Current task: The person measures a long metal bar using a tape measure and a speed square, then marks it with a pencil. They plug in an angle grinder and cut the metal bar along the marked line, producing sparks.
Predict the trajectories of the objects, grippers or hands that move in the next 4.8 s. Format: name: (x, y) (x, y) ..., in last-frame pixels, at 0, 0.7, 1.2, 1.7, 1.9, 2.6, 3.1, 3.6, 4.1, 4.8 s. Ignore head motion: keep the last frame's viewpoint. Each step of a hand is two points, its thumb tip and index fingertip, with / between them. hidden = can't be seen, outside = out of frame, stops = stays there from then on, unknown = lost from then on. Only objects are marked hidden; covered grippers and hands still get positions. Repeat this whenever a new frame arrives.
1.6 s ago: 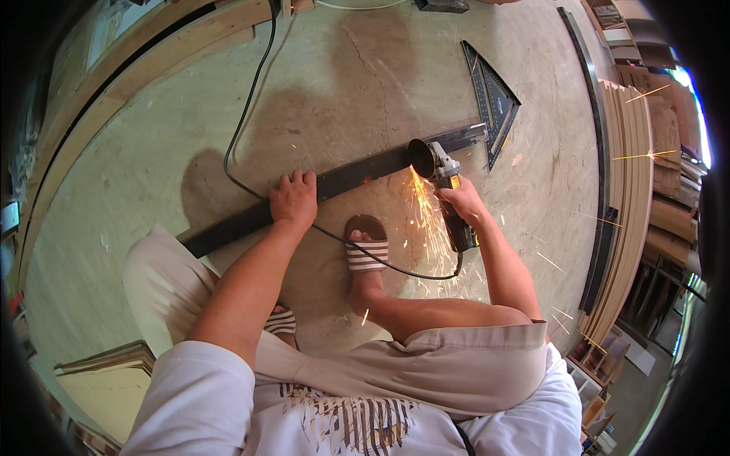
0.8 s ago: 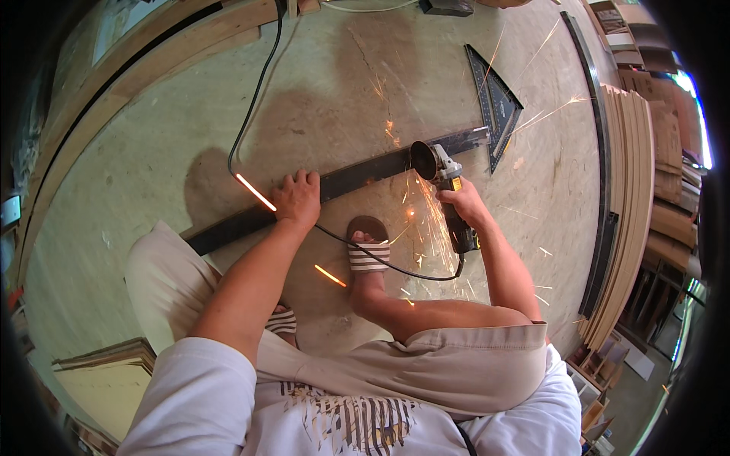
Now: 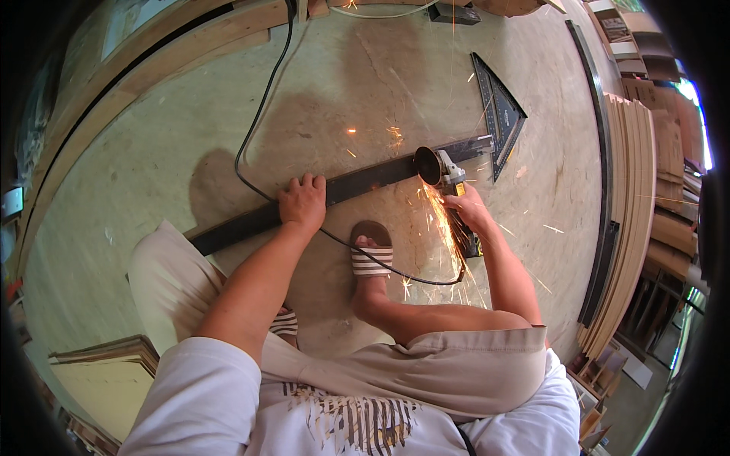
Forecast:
corded angle grinder: (454, 192) (451, 185) (453, 185) (472, 181) (471, 194) (453, 218) (447, 220) (447, 219) (447, 216) (447, 212)
left hand: (316, 194)/(315, 188) (319, 206)/(315, 186) (316, 193)/(316, 187) (311, 195)/(312, 187) (313, 201)/(312, 182) (312, 208)/(312, 188) (311, 212)/(312, 189) (310, 201)/(312, 191) (312, 201)/(312, 191) (312, 211)/(312, 191)
right hand: (443, 198)/(444, 189) (442, 194)/(443, 184) (442, 191)/(442, 182) (462, 187)/(461, 180) (463, 199)/(463, 191) (443, 225)/(446, 214) (439, 226)/(443, 217) (437, 227)/(441, 215) (437, 223)/(442, 211) (437, 220)/(440, 206)

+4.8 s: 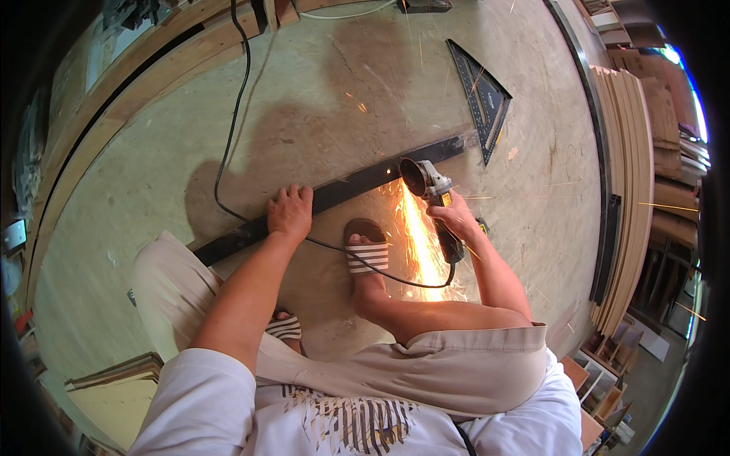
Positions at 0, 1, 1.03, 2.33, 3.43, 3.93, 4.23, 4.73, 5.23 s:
corded angle grinder: (439, 202) (440, 198) (438, 198) (438, 193) (439, 192) (435, 187) stops
right hand: (430, 211)/(431, 197) (430, 207)/(431, 194) (429, 207)/(432, 194) (429, 204)/(430, 190) (428, 201)/(430, 189) (428, 198)/(429, 186) (428, 199)/(428, 186) (428, 197)/(429, 186) (426, 193)/(428, 182)

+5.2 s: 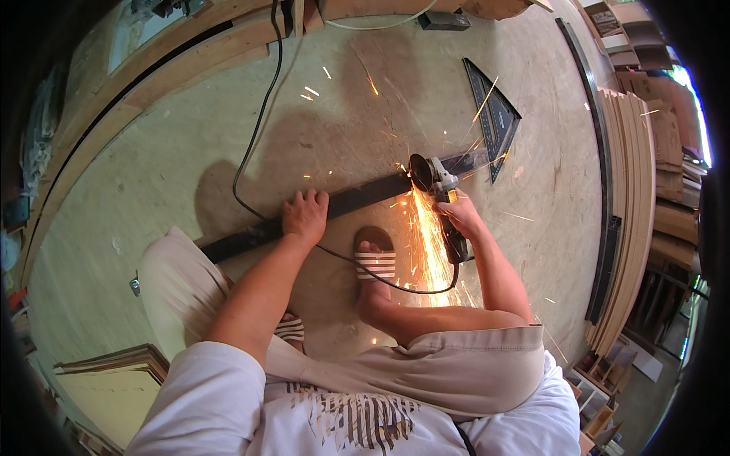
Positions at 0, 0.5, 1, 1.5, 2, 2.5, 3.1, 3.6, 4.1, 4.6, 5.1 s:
corded angle grinder: (446, 198) (444, 197) (465, 196) (451, 211) (446, 216) (446, 216) (445, 212) (447, 212) (447, 210) (445, 206) (445, 203)
right hand: (435, 205)/(437, 195) (436, 205)/(439, 196) (458, 202)/(458, 193) (440, 218)/(444, 206) (438, 224)/(443, 214) (437, 224)/(441, 212) (437, 221)/(440, 208) (437, 221)/(440, 208) (437, 218)/(438, 203) stops

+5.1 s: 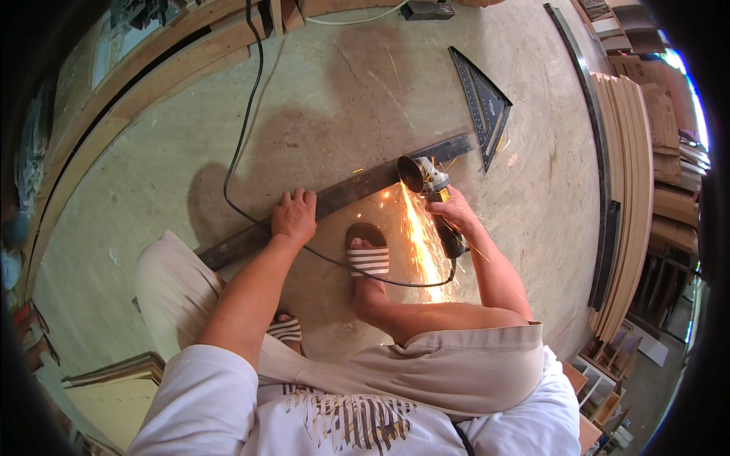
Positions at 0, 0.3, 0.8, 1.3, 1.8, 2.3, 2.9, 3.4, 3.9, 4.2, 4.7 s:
corded angle grinder: (437, 197) (442, 196) (435, 190) (440, 192) (440, 193) (438, 192) (435, 186) (441, 187) (441, 179) (457, 180) (444, 193)
left hand: (312, 218)/(307, 200) (312, 217)/(308, 199) (310, 216)/(306, 199) (313, 219)/(307, 199) (312, 219)/(307, 198) (309, 210)/(307, 199) (308, 209)/(307, 199) (309, 209)/(309, 199) (315, 220)/(310, 195) (314, 216)/(312, 192) (308, 210)/(307, 182)
right hand: (428, 208)/(430, 195) (431, 205)/(431, 192) (429, 202)/(432, 190) (430, 201)/(432, 190) (428, 201)/(430, 189) (429, 202)/(430, 189) (427, 196)/(429, 185) (427, 195)/(428, 185) (436, 188)/(437, 181) (450, 187)/(449, 179) (433, 201)/(438, 190)

